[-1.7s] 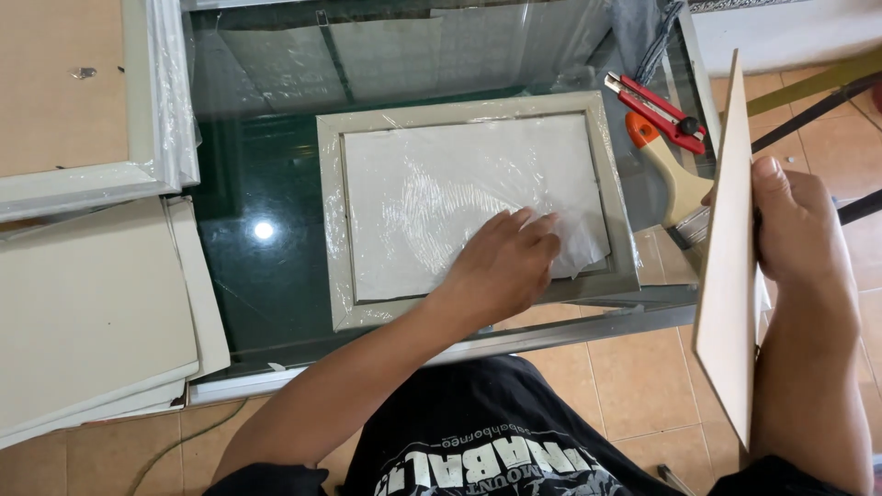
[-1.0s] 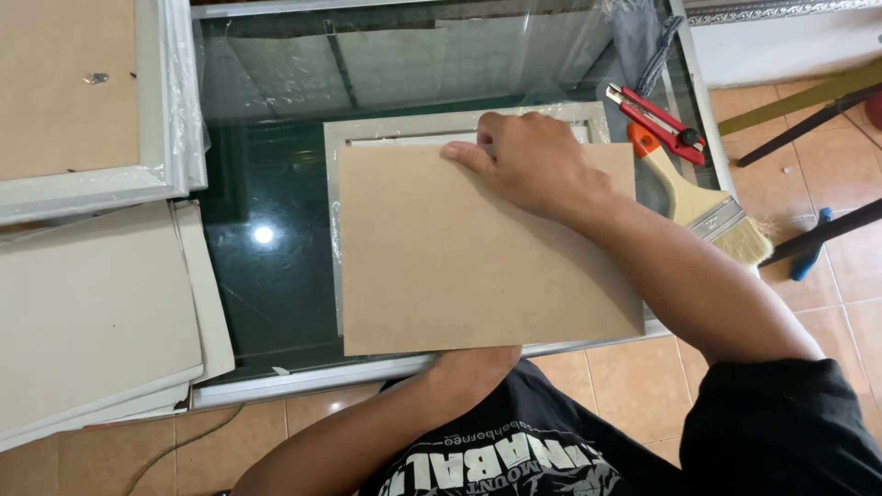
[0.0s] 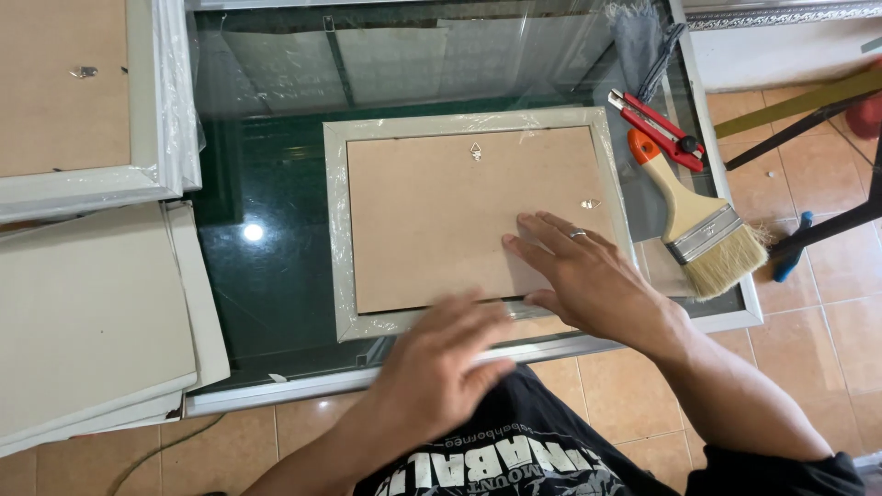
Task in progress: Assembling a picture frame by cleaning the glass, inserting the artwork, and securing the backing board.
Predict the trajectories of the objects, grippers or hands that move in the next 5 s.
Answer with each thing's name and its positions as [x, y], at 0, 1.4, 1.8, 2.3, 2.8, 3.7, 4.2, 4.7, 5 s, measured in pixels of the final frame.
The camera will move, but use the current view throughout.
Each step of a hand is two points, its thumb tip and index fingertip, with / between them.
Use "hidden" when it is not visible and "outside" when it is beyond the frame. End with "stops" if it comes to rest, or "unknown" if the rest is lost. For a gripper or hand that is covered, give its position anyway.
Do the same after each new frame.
brown backing board: [480, 220] [478, 219] [477, 219] [470, 216] [468, 217] [466, 220] [462, 217] [468, 225] [468, 225]
left hand: [511, 370]/[505, 320] [424, 315]/[350, 238] [440, 305]/[386, 219] [594, 192]/[596, 185] [604, 192]/[589, 190] [582, 193]/[604, 164] [576, 170]/[587, 126] [531, 153]/[534, 104] [461, 172]/[446, 139]
right hand: [533, 304]/[508, 239] [559, 274]/[586, 213] [576, 259]/[607, 202] [602, 198]/[609, 197] [602, 198]/[606, 199] [598, 195]/[605, 198] [596, 196]/[605, 198] [599, 199]/[603, 200] [587, 196]/[594, 194]

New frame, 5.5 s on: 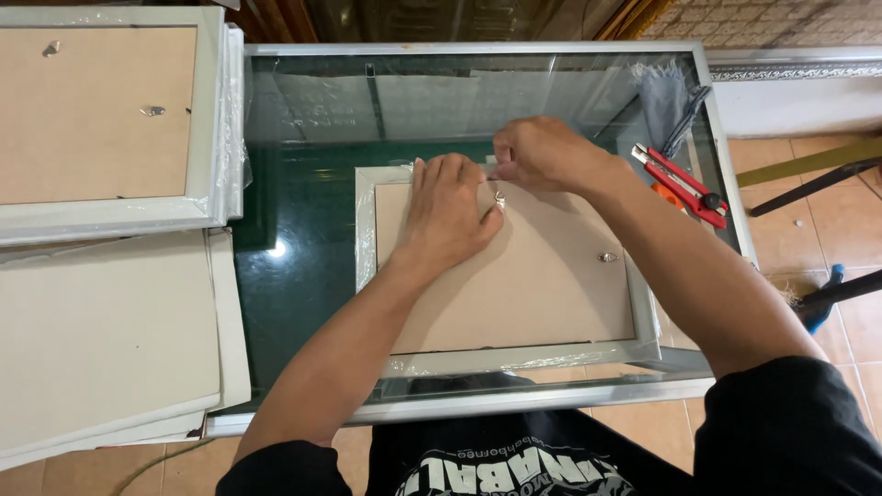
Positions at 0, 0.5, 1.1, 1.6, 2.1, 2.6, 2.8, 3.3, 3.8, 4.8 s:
left hand: [496, 212]/[479, 177] [496, 215]/[476, 182] [475, 206]/[456, 174] [403, 176]/[395, 165] [410, 187]/[403, 184] [414, 192]/[407, 188] [414, 191]/[406, 188] [417, 195]/[397, 176] [459, 197]/[452, 150] [556, 216]/[521, 179]
right hand: [494, 174]/[512, 161] [506, 186]/[527, 166] [472, 183]/[506, 169] [418, 183]/[454, 167] [454, 186]/[483, 168] [427, 184]/[459, 170] [426, 183]/[458, 169] [425, 188]/[460, 169] [560, 185]/[566, 155] [558, 180]/[586, 165]

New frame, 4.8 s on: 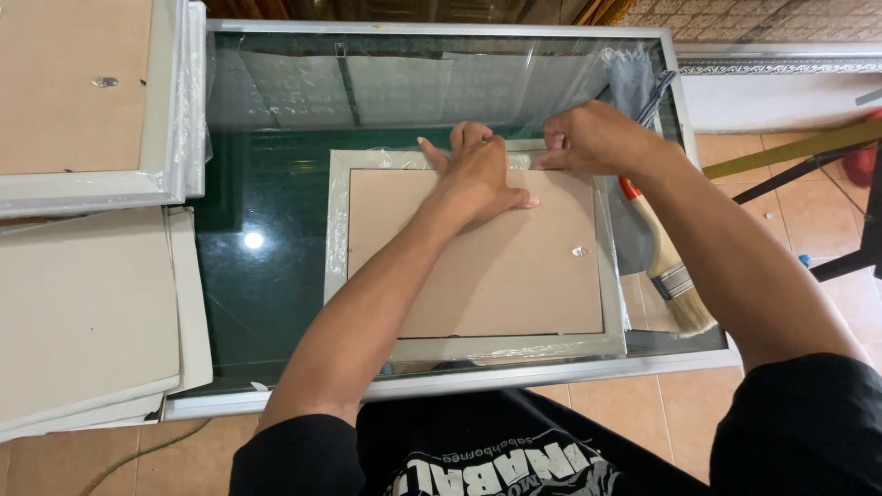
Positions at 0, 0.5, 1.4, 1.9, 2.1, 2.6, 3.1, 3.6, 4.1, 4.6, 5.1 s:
brown backing board: [473, 251] [467, 247] [469, 247] [475, 241] [469, 210] stops
white ornate picture frame: [473, 252] [473, 252] [473, 252] [475, 240] [469, 211] stops
left hand: [534, 206]/[499, 169] [530, 202]/[498, 174] [531, 205]/[497, 148] [476, 256]/[441, 180] [473, 221]/[437, 152] [472, 213]/[440, 147] [351, 199]/[339, 202] [344, 166]/[341, 159] [400, 135]/[400, 138] [403, 210]/[402, 207] [409, 291]/[403, 290]
right hand: [536, 169]/[564, 154] [519, 166]/[548, 149] [552, 168]/[580, 156] [522, 277]/[530, 211] [516, 237]/[524, 177] [521, 220]/[534, 168] [585, 188]/[600, 194] [594, 178]/[601, 167] [547, 135]/[553, 134] [557, 223]/[559, 213] [552, 290]/[553, 276]

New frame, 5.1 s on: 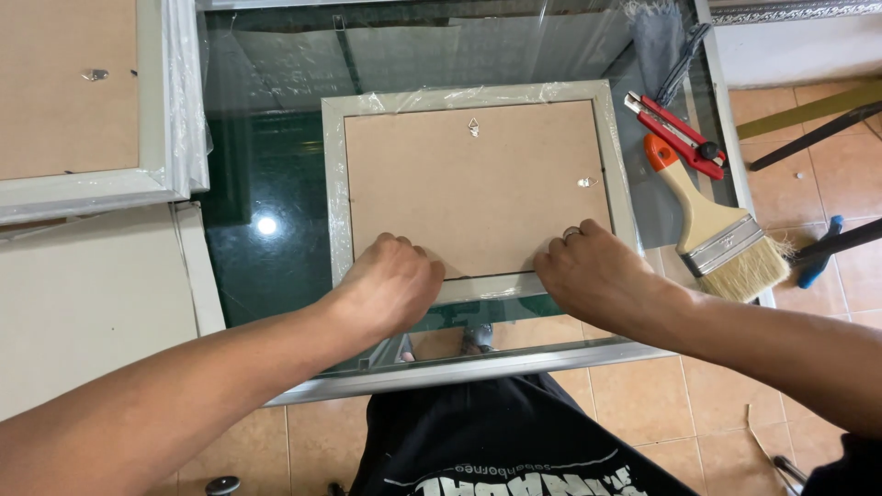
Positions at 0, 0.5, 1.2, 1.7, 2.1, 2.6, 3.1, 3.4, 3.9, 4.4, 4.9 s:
brown backing board: [475, 190] [475, 190] [476, 171] hidden hidden hidden hidden hidden hidden hidden hidden
white ornate picture frame: [475, 192] [475, 192] [476, 174] [493, 169] [484, 175] [486, 169] [487, 170] [490, 169] [497, 173] [500, 168] [363, 172]
left hand: [414, 288]/[408, 286] [336, 205]/[334, 201] [361, 201]/[310, 180] [280, 137]/[240, 162] [285, 151]/[237, 174] [289, 145]/[239, 169] [287, 145]/[240, 171] [291, 147]/[242, 169] [287, 145]/[238, 169] [473, 350]/[490, 324] [347, 308]/[351, 298]
right hand: [565, 281]/[567, 265] [601, 183]/[619, 186] [596, 190]/[633, 172] [674, 113]/[702, 130] [666, 116]/[707, 127] [666, 117]/[702, 128] [666, 122]/[696, 134] [669, 123]/[698, 133] [669, 135]/[706, 126] [659, 140]/[719, 115] [591, 140]/[639, 112]

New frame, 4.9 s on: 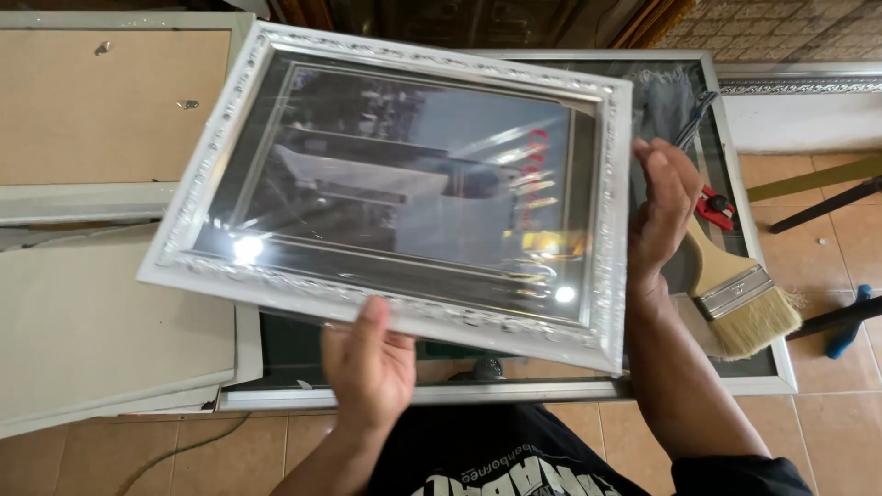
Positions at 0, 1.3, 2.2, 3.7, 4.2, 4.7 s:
white ornate picture frame: [407, 186] [71, 87] [99, 97] stops
picture frame with brown backing: hidden [574, 236] [587, 234] hidden hidden [766, 399]
left hand: [373, 308]/[377, 300] [1, 198]/[32, 174] [449, 187]/[418, 132] [480, 163]/[448, 116] [477, 166]/[446, 118] [470, 158]/[448, 130]
right hand: [602, 178]/[644, 156] [603, 327]/[593, 327] [636, 301]/[620, 287] unknown

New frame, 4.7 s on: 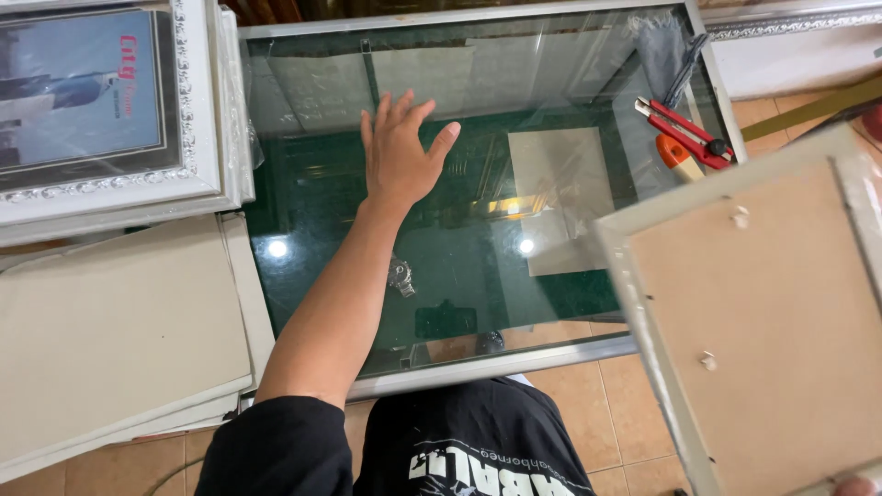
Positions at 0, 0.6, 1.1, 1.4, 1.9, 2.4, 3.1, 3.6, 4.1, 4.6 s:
picture frame with brown backing: [772, 338] [500, 198] [484, 205] stops
red utility knife: [685, 132] [685, 132] [685, 132] [685, 132] [685, 132] [685, 132] [657, 121] [643, 122] [480, 158] [420, 176]
left hand: [456, 129]/[428, 102] [365, 188]/[351, 191] [361, 211]/[337, 208] [362, 211]/[336, 204] [350, 152]/[322, 133] [347, 146]/[334, 131] [351, 138]/[336, 125] stops
right hand: [842, 491]/[792, 441] [643, 161]/[625, 168] [601, 170]/[622, 168] [603, 178]/[621, 176] [616, 158]/[624, 151] [687, 145]/[699, 105] [653, 142]/[674, 116] [682, 84]/[665, 83] [483, 159]/[473, 136] [437, 178]/[418, 159]

